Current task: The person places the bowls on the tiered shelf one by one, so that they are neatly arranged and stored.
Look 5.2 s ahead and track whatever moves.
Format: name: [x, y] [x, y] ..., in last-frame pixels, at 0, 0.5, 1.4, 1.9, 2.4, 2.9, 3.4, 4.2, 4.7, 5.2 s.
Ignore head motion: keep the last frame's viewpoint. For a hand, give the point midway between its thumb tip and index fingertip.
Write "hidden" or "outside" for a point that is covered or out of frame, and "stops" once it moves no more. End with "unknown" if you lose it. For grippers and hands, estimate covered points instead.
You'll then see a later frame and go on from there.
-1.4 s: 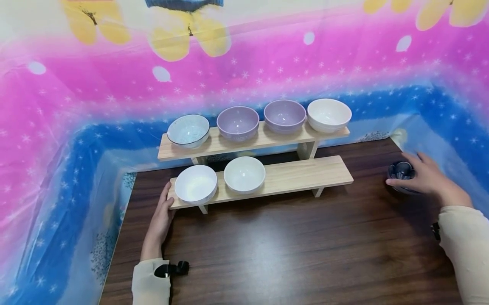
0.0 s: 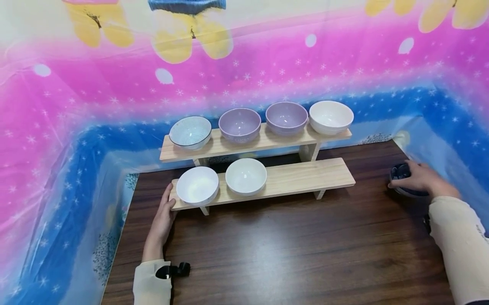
dark blue flower-patterned bowl: [410, 180] [408, 180] [385, 171] [363, 166] [335, 168] [308, 168] [291, 172] stops
right hand: [385, 168] [385, 167] [361, 166] [340, 168] [313, 170] [287, 168] [272, 172] [270, 174] [286, 173] [324, 168]

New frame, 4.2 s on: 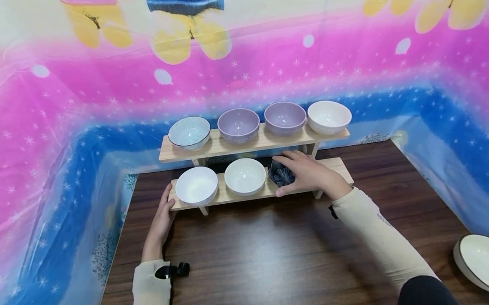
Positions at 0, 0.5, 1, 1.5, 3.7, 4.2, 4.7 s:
cream bowl with brown rim: [474, 262] [474, 262] [474, 262] hidden hidden [471, 257] [447, 237]
right hand: [268, 174] [285, 173] [322, 168] [361, 169] unknown

